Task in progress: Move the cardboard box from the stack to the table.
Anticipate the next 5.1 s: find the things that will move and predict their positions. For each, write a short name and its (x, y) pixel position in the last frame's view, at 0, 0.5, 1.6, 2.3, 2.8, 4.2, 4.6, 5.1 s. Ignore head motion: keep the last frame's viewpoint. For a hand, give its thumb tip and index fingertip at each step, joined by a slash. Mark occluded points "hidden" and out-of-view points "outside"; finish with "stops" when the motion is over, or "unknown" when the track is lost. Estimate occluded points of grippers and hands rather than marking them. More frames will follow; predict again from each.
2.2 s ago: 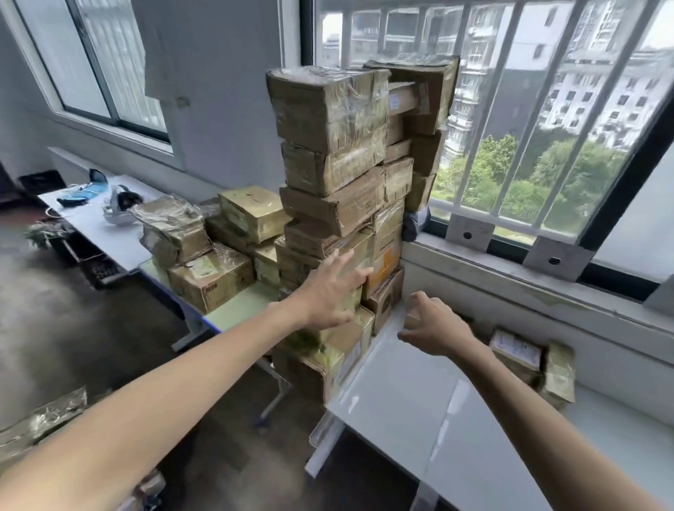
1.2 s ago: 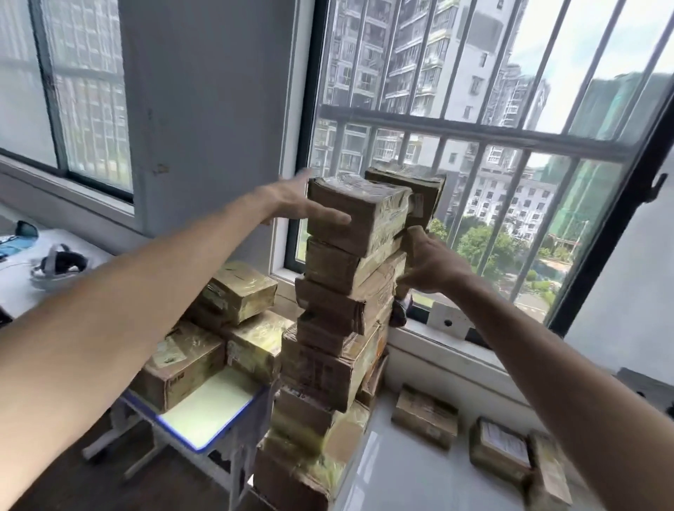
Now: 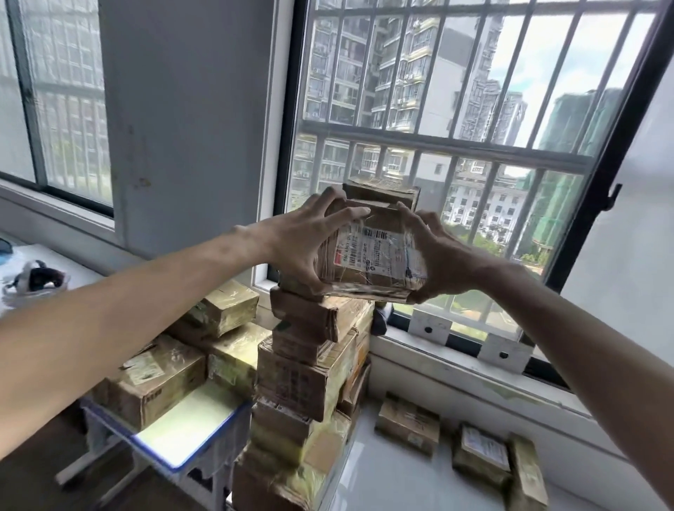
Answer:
squarish taped cardboard box with large shipping label: (369, 253) (395, 285) (534, 354) (531, 479) (462, 504) (415, 402) (419, 401) (412, 405)
left hand: (327, 295)/(363, 210) (339, 333)/(383, 236) (488, 393)/(564, 306) outside/(552, 418) outside/(472, 447) (389, 404)/(405, 384) (399, 414)/(399, 374) (392, 424)/(386, 401)
right hand: (404, 307)/(397, 202) (434, 343)/(441, 241) (620, 443)/(633, 325) outside/(578, 431) outside/(489, 453) (431, 425)/(436, 396) (437, 426)/(447, 395) (436, 436)/(442, 427)

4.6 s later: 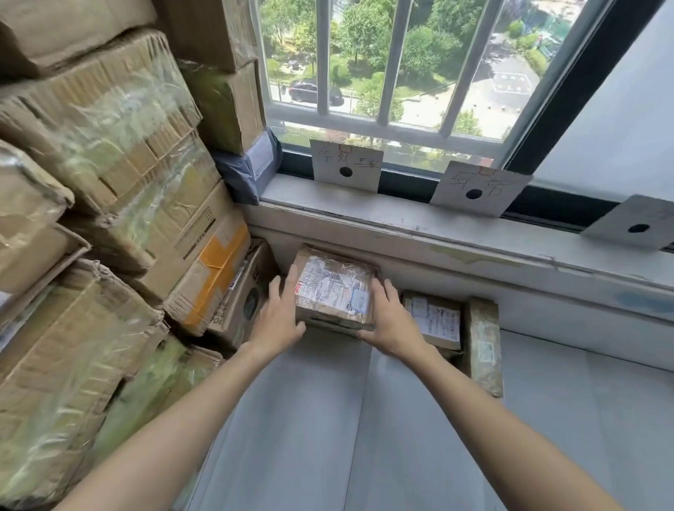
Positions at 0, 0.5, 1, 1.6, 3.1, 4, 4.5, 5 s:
left hand: (300, 323)/(294, 265) (299, 327)/(293, 293) (311, 316)/(300, 300) (296, 324)/(291, 312) (124, 361)/(82, 145) unknown
right hand: (356, 331)/(375, 277) (358, 336)/(372, 315) (355, 330)/(370, 314) (354, 331)/(372, 319) (236, 410)/(303, 256) outside outside outside

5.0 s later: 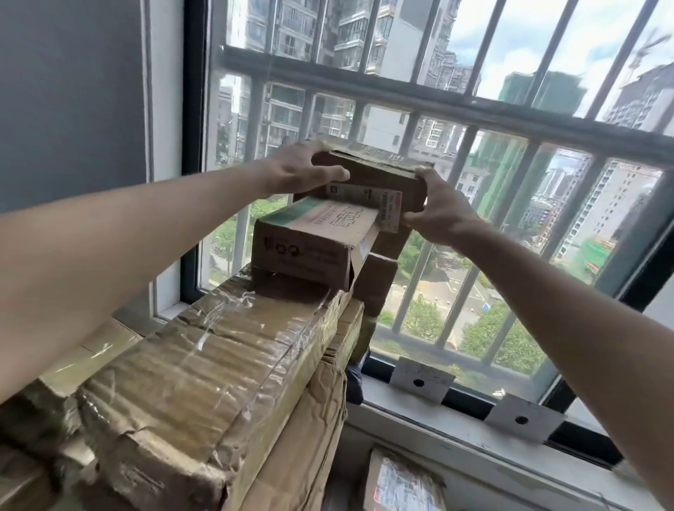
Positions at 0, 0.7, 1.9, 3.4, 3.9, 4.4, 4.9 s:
wide flat cardboard box with shipping label: (369, 195) (437, 97) outside outside outside outside outside
left hand: (350, 172)/(333, 148) (396, 69)/outside unknown
right hand: (406, 218)/(412, 175) (510, 99)/(592, 4) unknown

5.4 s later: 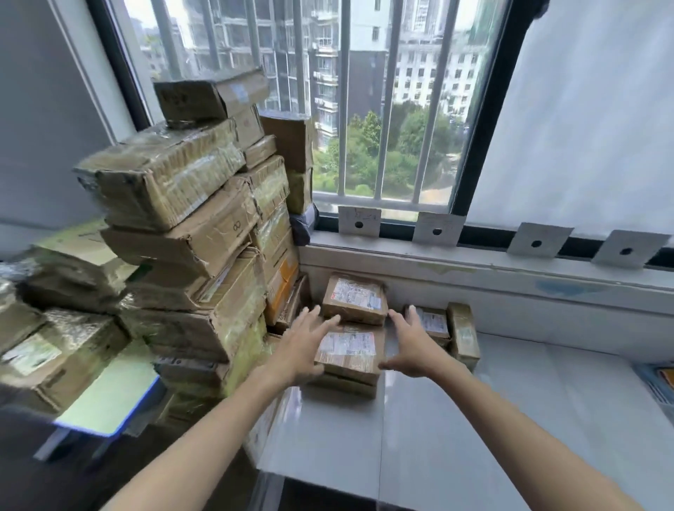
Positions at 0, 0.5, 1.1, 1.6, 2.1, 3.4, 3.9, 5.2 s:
small cardboard box with green stripe: (213, 95) (213, 95) (213, 95) (207, 86) (254, 73) (396, 180) (406, 174) (359, 300)
left hand: (320, 363)/(338, 314) (251, 228)/(254, 149) (185, 123)/(149, 49) (233, 91)/(196, 73) (225, 114)/(226, 38) (338, 211)/(375, 108) (340, 163)/(348, 105) (331, 316)/(327, 268)
right hand: (377, 364)/(391, 306) (312, 277)/(311, 190) (265, 185)/(245, 95) (273, 172)/(254, 103) (305, 155)/(301, 50) (426, 221)/(432, 133) (460, 155)/(438, 188) (383, 331)/(392, 271)

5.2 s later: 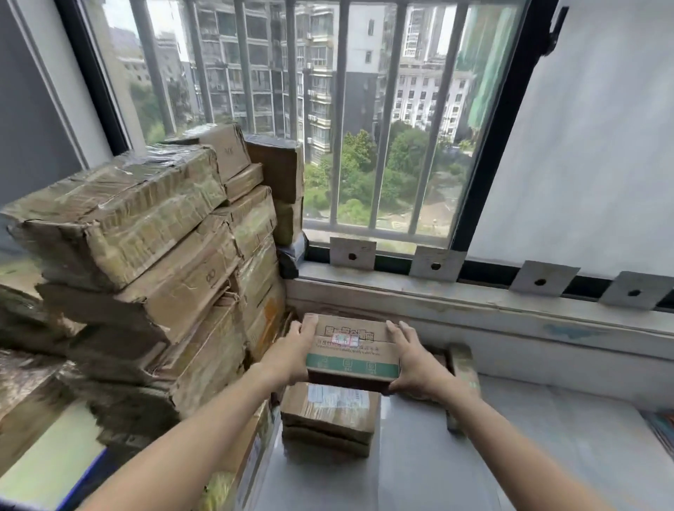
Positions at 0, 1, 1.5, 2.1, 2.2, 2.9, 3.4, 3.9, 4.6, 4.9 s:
small cardboard box with green stripe: (353, 351) (340, 377) stops
long cardboard box wrapped in shiny tape: (121, 211) (121, 211) (121, 211) (121, 211) (121, 211) (119, 208) (171, 245) (297, 305) (448, 342) (463, 449)
left hand: (321, 372)/(317, 314) (331, 411)/(332, 355) (321, 460)/(334, 393) (234, 257)/(222, 182) (179, 234)/(142, 159) (108, 233)/(80, 165) (12, 243)/(113, 194) (193, 340)/(229, 194) (343, 384)/(387, 244) (374, 504)/(403, 358)
right hand: (380, 392)/(390, 319) (349, 396)/(370, 356) (360, 445)/(378, 380) (304, 345)/(323, 273) (294, 336)/(311, 263) (253, 323)/(274, 250) (257, 292)/(263, 176) (370, 360)/(400, 280) (514, 488)/(568, 283) outside/(565, 403)

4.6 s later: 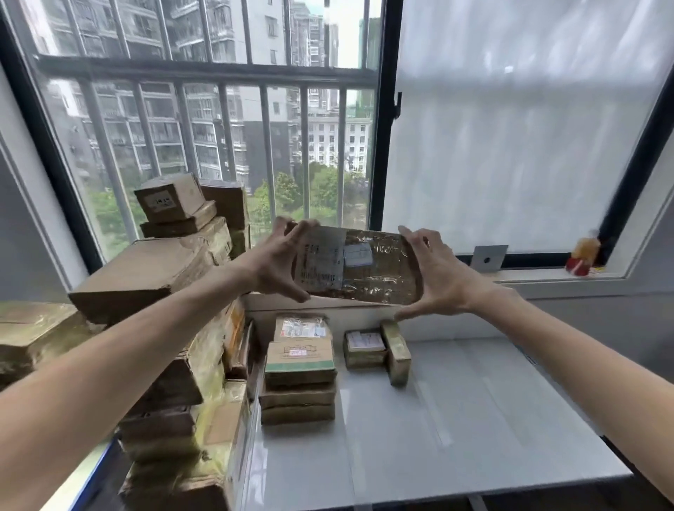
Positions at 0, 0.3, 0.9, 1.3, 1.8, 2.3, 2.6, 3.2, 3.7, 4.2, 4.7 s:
long cardboard box wrapped in shiny tape: (356, 266) (371, 326) (395, 356) (425, 374) (388, 372) (381, 357) (378, 371) (374, 377) stops
left hand: (308, 300)/(319, 225) (335, 362)/(339, 291) (361, 379)/(363, 314) (398, 386)/(397, 335) (378, 397)/(353, 360) (393, 406)/(367, 369) (381, 413)/(358, 370) (374, 422)/(354, 383) (376, 416)/(352, 382) (316, 351)/(306, 330) (299, 370)/(274, 344)
right hand: (394, 319)/(399, 227) (425, 367)/(419, 292) (449, 391)/(437, 321) (471, 398)/(462, 338) (419, 389)/(433, 370) (391, 377)/(399, 346) (388, 400)/(389, 361) (385, 405)/(382, 365) (385, 405)/(380, 374) (339, 375)/(343, 343) (332, 369)/(330, 350)

